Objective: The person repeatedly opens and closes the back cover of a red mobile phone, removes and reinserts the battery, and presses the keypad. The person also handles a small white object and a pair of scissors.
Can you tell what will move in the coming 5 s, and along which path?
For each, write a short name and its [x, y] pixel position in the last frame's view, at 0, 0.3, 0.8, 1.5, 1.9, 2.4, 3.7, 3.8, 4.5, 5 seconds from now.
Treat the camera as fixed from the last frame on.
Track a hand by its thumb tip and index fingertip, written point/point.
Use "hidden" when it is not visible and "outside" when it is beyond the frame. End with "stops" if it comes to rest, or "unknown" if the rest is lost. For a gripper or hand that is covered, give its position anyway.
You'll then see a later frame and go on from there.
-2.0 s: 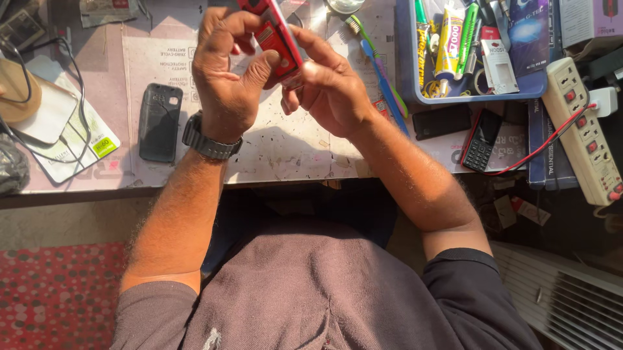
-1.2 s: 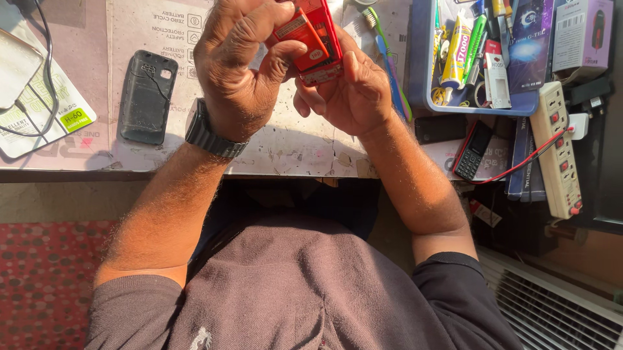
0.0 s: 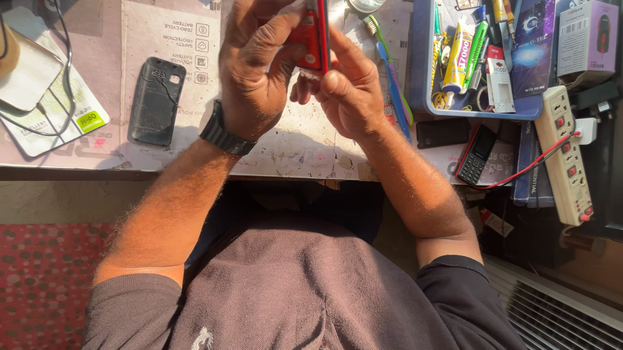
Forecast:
red and black keypad phone: [313, 31] [320, 45] [316, 49] [315, 42] [310, 40] [305, 50] [312, 51] [312, 48] [309, 47] [311, 58]
orange phone battery: [305, 42] [318, 50] [316, 53] [312, 51] hidden hidden hidden hidden hidden hidden
left hand: [308, 43]/[304, 17] [324, 66]/[308, 20] [323, 74]/[302, 24] [321, 69]/[306, 26] [311, 75]/[304, 30] [287, 46]/[295, 30] [307, 54]/[307, 25] [305, 50]/[310, 19] [298, 53]/[306, 26] [295, 55]/[307, 36]
right hand: [332, 78]/[320, 26] [360, 72]/[321, 38] [366, 77]/[312, 47] [337, 89]/[322, 35] [299, 100]/[318, 40] [281, 102]/[320, 52] [322, 65]/[329, 68] [323, 64]/[332, 70] [325, 72]/[333, 76] [326, 75]/[334, 79]

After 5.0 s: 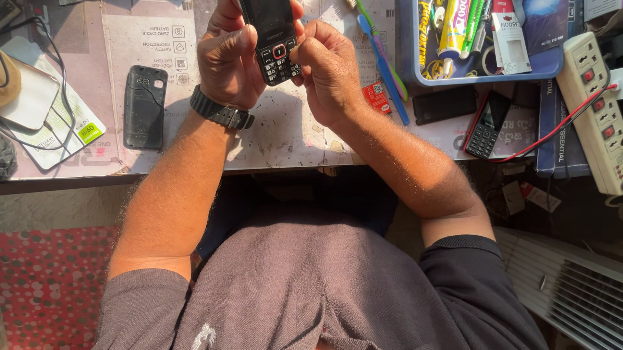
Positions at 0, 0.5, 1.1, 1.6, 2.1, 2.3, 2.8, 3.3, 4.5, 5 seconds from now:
red and black keypad phone: [272, 34] [273, 35] [270, 28] [270, 30] [272, 31] [272, 31] [270, 26] [262, 24] [244, 30] [248, 34]
left hand: [248, 32]/[258, 11] [250, 33]/[260, 6] [251, 34]/[258, 3] [250, 37]/[258, 12] [250, 37]/[256, 12] [250, 37]/[256, 12] [252, 34]/outside [233, 26]/outside [242, 18]/outside [252, 19]/outside
right hand: [296, 50]/[304, 53] [296, 50]/[306, 53] [297, 50]/[303, 50] [296, 51]/[305, 54] [297, 51]/[306, 53] [296, 52]/[306, 53] [297, 47]/[306, 51] [291, 53]/[283, 53] [257, 128]/[303, 11] [287, 76]/[279, 34]

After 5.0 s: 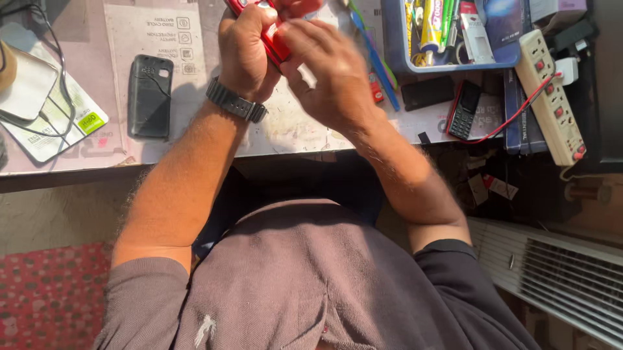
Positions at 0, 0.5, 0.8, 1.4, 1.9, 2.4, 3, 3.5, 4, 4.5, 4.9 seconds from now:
red and black keypad phone: [261, 24] [277, 30] [293, 24] [302, 27] [301, 24] [301, 28] [303, 33] [300, 26] stops
left hand: [264, 11]/outside outside/[275, 10] [296, 13]/[290, 8] [309, 26]/[297, 9] [309, 27]/outside [310, 28]/[301, 8] [310, 31]/[298, 19] [311, 29]/outside [312, 28]/outside [308, 29]/[299, 5] [309, 28]/[299, 6]
right hand: [295, 65]/[294, 23] [291, 56]/[283, 19] [313, 48]/[296, 22] [316, 39]/[305, 35] stops

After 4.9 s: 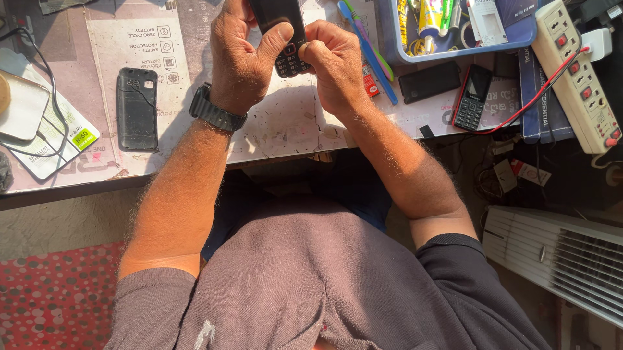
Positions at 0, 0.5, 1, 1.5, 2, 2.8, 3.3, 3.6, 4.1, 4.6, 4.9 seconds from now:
red and black keypad phone: [281, 28] [282, 27] [281, 29] [279, 24] [297, 20] [259, 27] [268, 36] [282, 45] [274, 40] [274, 38] [277, 43]
orange phone battery: hidden hidden hidden hidden hidden hidden [268, 39] [282, 50] [317, 47] [277, 42] [279, 44]
left hand: [288, 28]/[276, 6] [289, 27]/[277, 8] [288, 29]/[277, 5] [291, 26]/outside [271, 18]/[276, 0] [256, 1]/[284, 0] [246, 9]/[278, 15] [264, 17]/[294, 25] [251, 7]/[295, 25] [246, 17]/[296, 35] [249, 20]/[299, 46]
right hand: [300, 43]/[287, 38] [300, 41]/[288, 37] [299, 42]/[286, 38] [298, 40]/[285, 36] [308, 29]/[299, 24] [261, 62]/[262, 18] [270, 67]/[272, 12] [283, 68]/[292, 30] [329, 30]/[313, 27] [277, 45]/[280, 25] [278, 43]/[282, 18]

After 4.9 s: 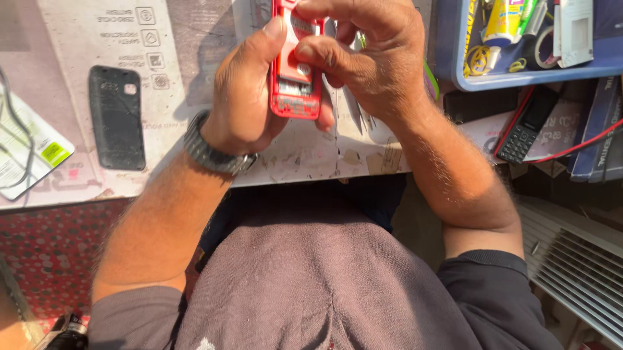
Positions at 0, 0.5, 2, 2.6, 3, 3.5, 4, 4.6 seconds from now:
red and black keypad phone: [298, 52] [300, 59] [297, 55] [300, 56] [299, 59] [299, 58] [294, 24] [268, 40]
orange phone battery: [300, 52] [303, 69] [298, 72] [299, 80] [299, 82] [298, 82] [296, 43] hidden
left hand: [261, 21]/[326, 53] [271, 31]/[330, 62] [265, 33]/[324, 61] [271, 30]/[327, 43] [265, 38]/[327, 69] [280, 52]/[322, 47] [290, 12]/[318, 2] outside
right hand: [299, 52]/[308, 15] [308, 76]/[323, 38] [308, 85]/[321, 43] [308, 93]/[322, 48] [305, 96]/[320, 48] [302, 96]/[317, 50] [285, 89]/[285, 10] [259, 147]/outside

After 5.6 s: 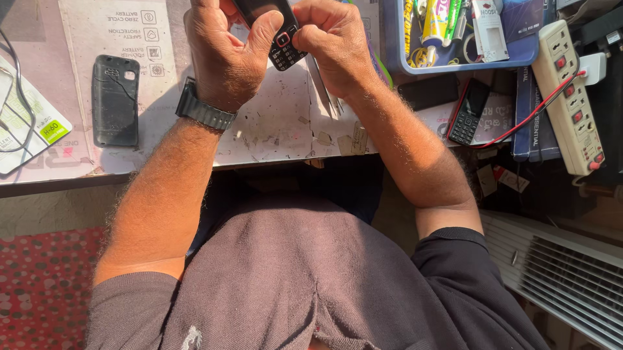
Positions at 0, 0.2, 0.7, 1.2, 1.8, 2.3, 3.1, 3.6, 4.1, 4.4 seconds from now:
left hand: [275, 16]/outside [279, 17]/[254, 3] [282, 17]/[254, 2] [281, 13]/outside [281, 12]/outside [282, 11]/outside [282, 12]/outside [283, 12]/outside stops

